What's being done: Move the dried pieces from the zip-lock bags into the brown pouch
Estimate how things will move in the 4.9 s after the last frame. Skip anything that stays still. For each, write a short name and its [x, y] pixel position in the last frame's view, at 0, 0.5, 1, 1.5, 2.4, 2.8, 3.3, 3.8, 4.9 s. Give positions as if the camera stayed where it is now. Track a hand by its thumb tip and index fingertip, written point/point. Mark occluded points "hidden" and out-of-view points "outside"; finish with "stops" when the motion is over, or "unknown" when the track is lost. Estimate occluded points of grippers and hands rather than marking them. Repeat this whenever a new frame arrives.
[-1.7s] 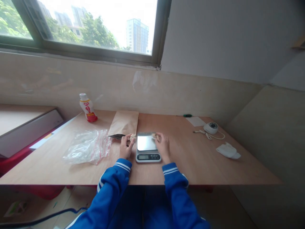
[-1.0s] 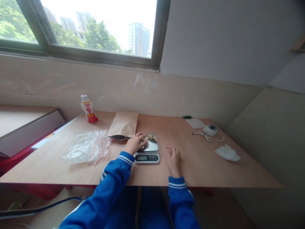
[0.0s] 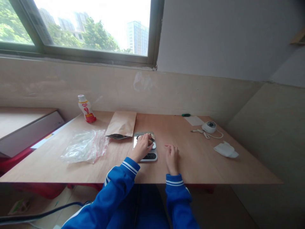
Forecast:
oval dried slice with dark rim: [139, 138] [139, 138] [139, 138] [139, 138] [139, 138] [139, 138] [139, 138] [139, 138] [162, 139]
round brown dried piece: [150, 141] [149, 142] [149, 142] [149, 142] [149, 142] [149, 142] [149, 142] [149, 142] [164, 147]
left hand: [152, 144]/[151, 139] [130, 136]/[132, 134] [124, 138]/[125, 136] [125, 137]/[124, 136] [128, 138]/[125, 135] [127, 138]/[126, 135] [124, 140]/[123, 135] [121, 138]/[122, 138] [121, 139]/[122, 140]
right hand: [169, 146]/[165, 147] [169, 146]/[165, 147] [168, 147]/[164, 148] [168, 148]/[164, 148] [168, 147]/[164, 148] [167, 147]/[164, 148] [167, 147]/[164, 148] [151, 146]/[149, 139] [165, 141]/[165, 139]

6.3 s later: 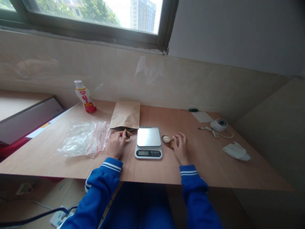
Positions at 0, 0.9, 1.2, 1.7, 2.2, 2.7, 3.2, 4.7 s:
oval dried slice with dark rim: [166, 139] [166, 139] [166, 139] [166, 139] [166, 138] [155, 127] [148, 133] [148, 133]
round brown dried piece: [172, 144] [173, 144] [173, 144] [173, 144] [173, 144] [173, 144] [171, 145] [158, 133]
right hand: [175, 138]/[173, 136] [163, 154]/[158, 154] [160, 152]/[158, 157] [172, 148]/[166, 145] [166, 142]/[166, 134] [156, 129]/[156, 127] [174, 137]/[171, 132] [170, 139]/[170, 135]

